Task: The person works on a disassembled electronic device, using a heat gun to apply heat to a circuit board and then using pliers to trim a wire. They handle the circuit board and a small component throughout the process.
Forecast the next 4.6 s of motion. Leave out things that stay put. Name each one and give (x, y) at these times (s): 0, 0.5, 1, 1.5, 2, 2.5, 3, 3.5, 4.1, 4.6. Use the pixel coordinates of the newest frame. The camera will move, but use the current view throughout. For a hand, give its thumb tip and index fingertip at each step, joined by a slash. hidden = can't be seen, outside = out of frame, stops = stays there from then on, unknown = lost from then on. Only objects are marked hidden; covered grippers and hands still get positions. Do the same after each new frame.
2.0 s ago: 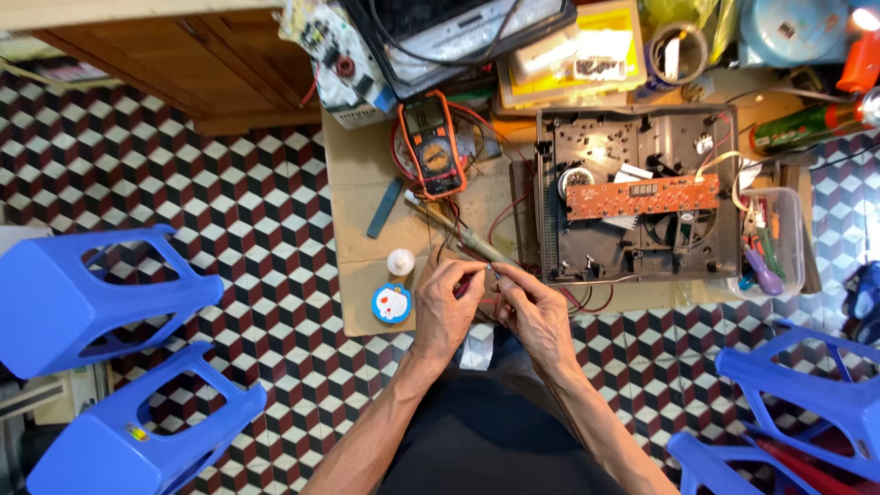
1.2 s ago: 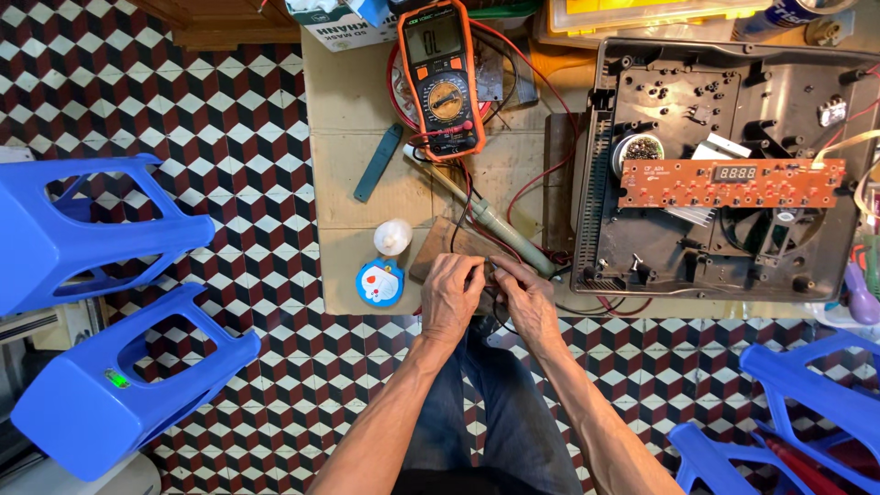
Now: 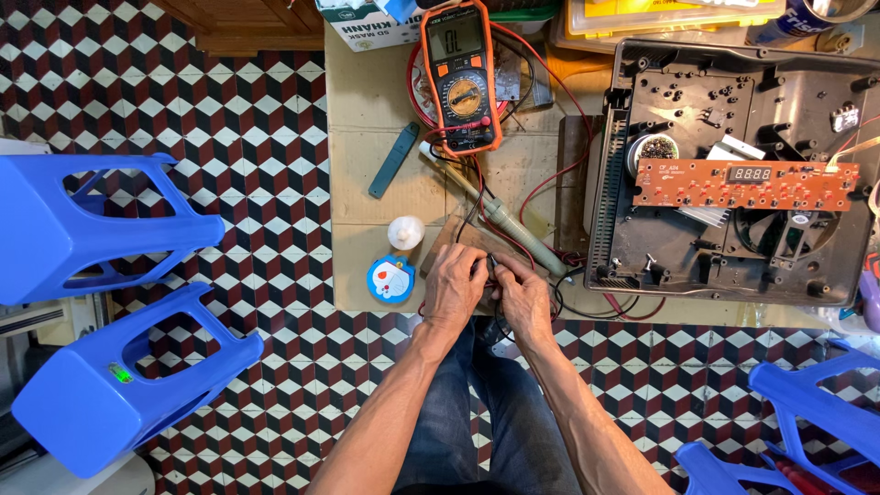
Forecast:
red and black multimeter probes: (494, 275) (491, 279) (493, 276) (491, 279) (503, 252) (536, 230) stops
left hand: (484, 262)/(481, 256) (482, 265)/(478, 261) (482, 262)/(477, 259) (480, 263)/(476, 257) (497, 220)/(500, 215) (505, 180)/(507, 171) outside outside outside/(867, 147) outside
right hand: (499, 268)/(492, 255) (500, 270)/(493, 261) (500, 269)/(495, 258) (500, 271)/(494, 261) (510, 248)/(499, 228) (570, 211)/(594, 174) (826, 220)/(835, 190) outside/(875, 163) (795, 123)/(799, 108) (778, 123)/(782, 114)

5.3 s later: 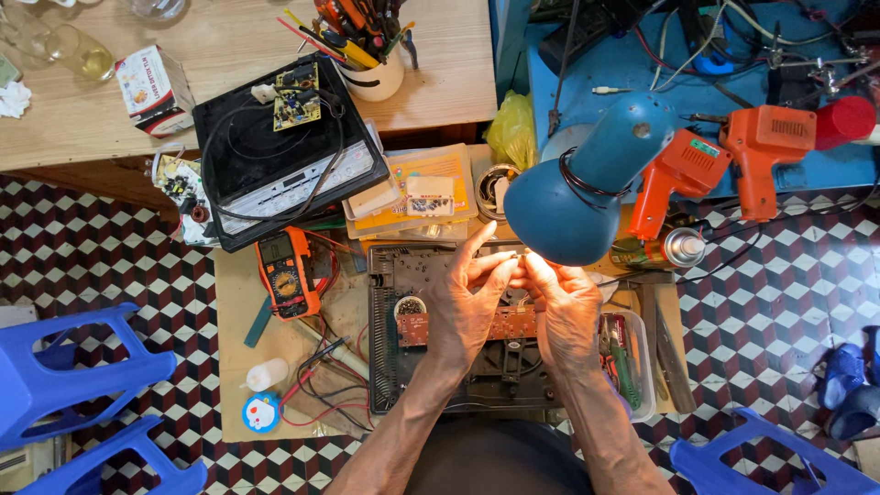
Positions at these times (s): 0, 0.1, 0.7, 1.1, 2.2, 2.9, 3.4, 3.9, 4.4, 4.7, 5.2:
tiny electronic component: (518, 254) (525, 255) (560, 262) (551, 266) (520, 267) hidden hidden hidden hidden hidden hidden
left hand: (511, 266)/(493, 224) (518, 267)/(499, 222) (551, 280)/(532, 232) (547, 281)/(513, 229) (516, 279)/(482, 237) (415, 303)/(417, 297) (426, 308)/(427, 303) (447, 306)/(448, 301) (464, 316)/(465, 307) (464, 323)/(464, 311) (453, 323)/(457, 315)
right hand: (535, 261)/(530, 248) (539, 262)/(536, 250) (568, 276)/(572, 261) (558, 278)/(562, 264) (543, 271)/(545, 259) (525, 259)/(523, 254) (513, 256)/(523, 252) (536, 256)/(532, 245) (555, 264)/(546, 254) (560, 271)/(549, 259) (545, 274)/(534, 266)

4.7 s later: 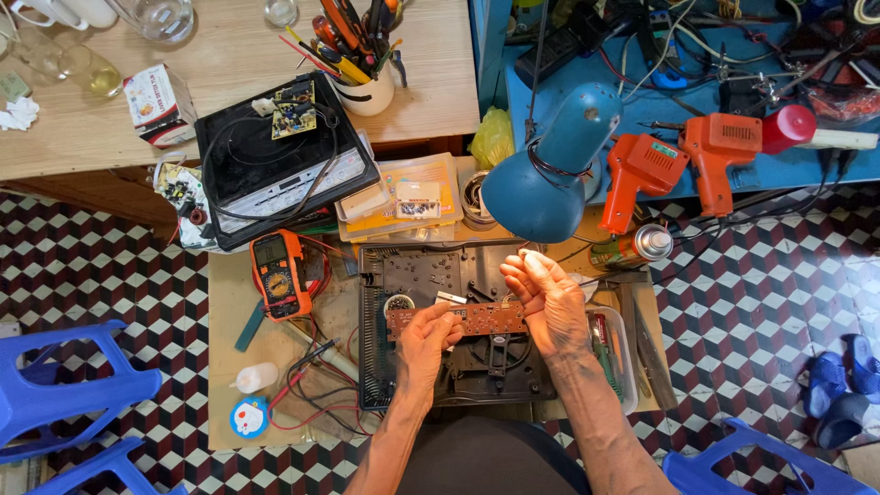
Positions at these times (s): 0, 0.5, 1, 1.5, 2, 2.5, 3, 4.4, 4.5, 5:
tiny electronic component: hidden hidden hidden hidden (455, 361) (401, 382) (425, 399) hidden hidden hidden
left hand: (448, 317)/(448, 308) (437, 318)/(442, 312) (407, 325)/(411, 323) (422, 328)/(431, 313) (433, 370)/(440, 357) (388, 386)/(401, 388) (416, 394)/(427, 404) (433, 336)/(436, 331) (431, 340)/(434, 331) (434, 351)/(434, 340)
right hand: (537, 262)/(526, 253) (522, 267)/(512, 261) (476, 270)/(479, 269) (493, 303)/(490, 299) (470, 369)/(463, 358) (470, 417)/(463, 404) (427, 416)/(427, 403) (731, 202)/(741, 196) (727, 205)/(736, 198) (669, 204)/(673, 204)

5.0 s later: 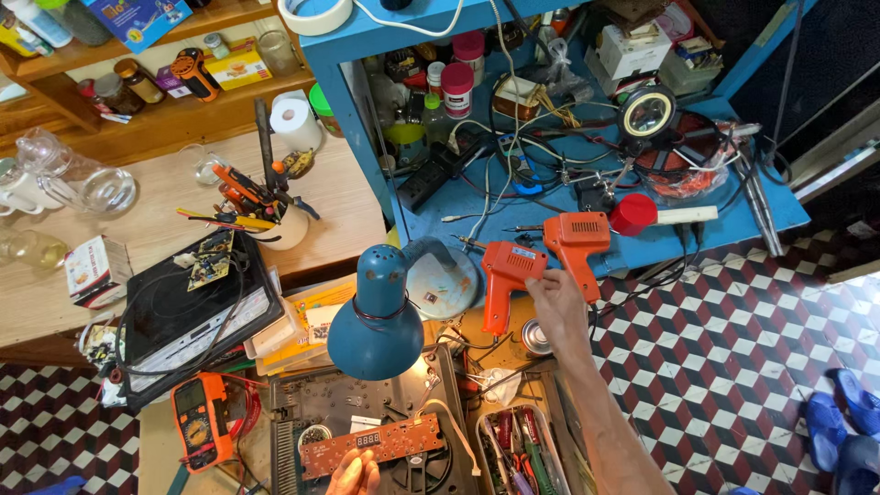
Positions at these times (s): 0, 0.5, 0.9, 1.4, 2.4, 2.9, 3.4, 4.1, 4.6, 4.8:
orange soldering gun with a label: (510, 269) (515, 270) (527, 287) (526, 434) outside (350, 436) (339, 419) (341, 424) stops
long brown circuit board with display: (371, 445) (371, 445) (371, 445) (371, 445) (371, 445) (371, 445) (327, 433) (324, 454) stops
left hand: (358, 454)/(361, 441) (358, 460)/(364, 449) (370, 459)/(372, 443) (347, 446)/(356, 433) (303, 457)/(312, 444) outside (282, 464)/(293, 455) (263, 485)/(274, 478) (234, 485)/(246, 477) (235, 488)/(245, 478)
right hand: (528, 279)/(542, 275) (487, 291)/(492, 298) (494, 318)/(498, 325) (484, 441)/(490, 424) outside (335, 474)/(351, 464) (332, 453)/(344, 455) (330, 459)/(343, 461) stops

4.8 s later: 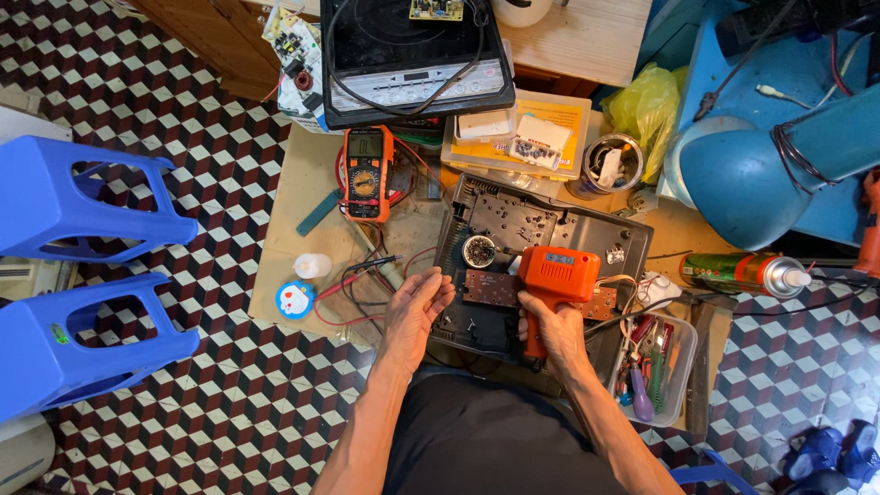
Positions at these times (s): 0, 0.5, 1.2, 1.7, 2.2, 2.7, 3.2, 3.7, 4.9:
orange soldering gun with a label: (557, 278) (558, 279) (556, 281) (563, 280) (573, 289) (561, 283) (685, 346) (733, 389) (695, 367)
tiny electronic component: hidden hidden hidden hidden hidden hidden (581, 261) (650, 261) (647, 255)
left hand: (434, 279)/(437, 273) (437, 277)/(443, 271) (436, 274)/(442, 269) (504, 270)/(516, 266) (558, 257)/(566, 256) (538, 291)/(547, 290) (564, 265)/(576, 256) (631, 258)/(635, 255) (637, 253)/(619, 223)
right hand: (523, 298)/(525, 301) (522, 300)/(526, 298) (520, 302)/(523, 303) (528, 299)/(527, 302) (533, 297)/(527, 311) (536, 305)/(527, 306) (625, 344)/(627, 338) (645, 390)/(650, 364) (627, 382)/(626, 360)

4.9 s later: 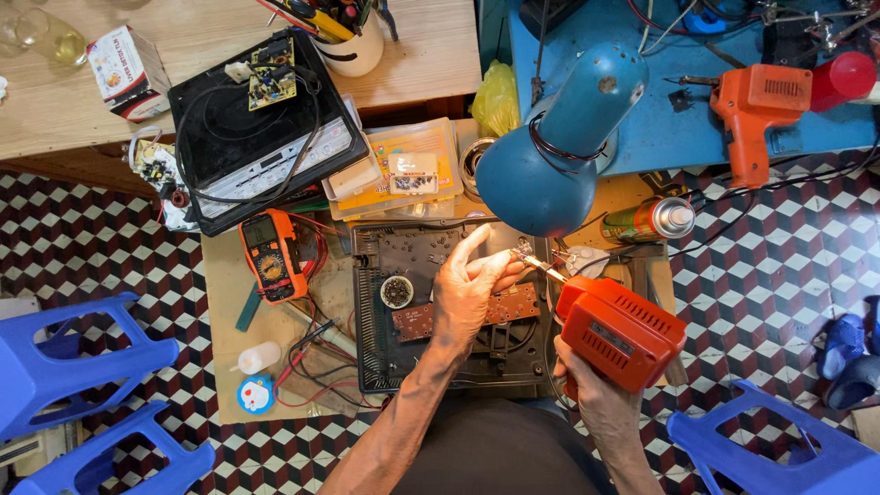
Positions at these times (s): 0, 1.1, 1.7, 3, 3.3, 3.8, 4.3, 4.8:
tiny electronic component: (518, 252) (519, 251) (512, 249) (509, 251) (505, 250) stops
left hand: (503, 255)/(490, 228) (497, 257)/(489, 233) (494, 253)/(504, 243) (495, 256)/(499, 244) (491, 256)/(499, 246) (489, 256)/(499, 250) (488, 254)/(489, 254) (490, 254)/(488, 255)

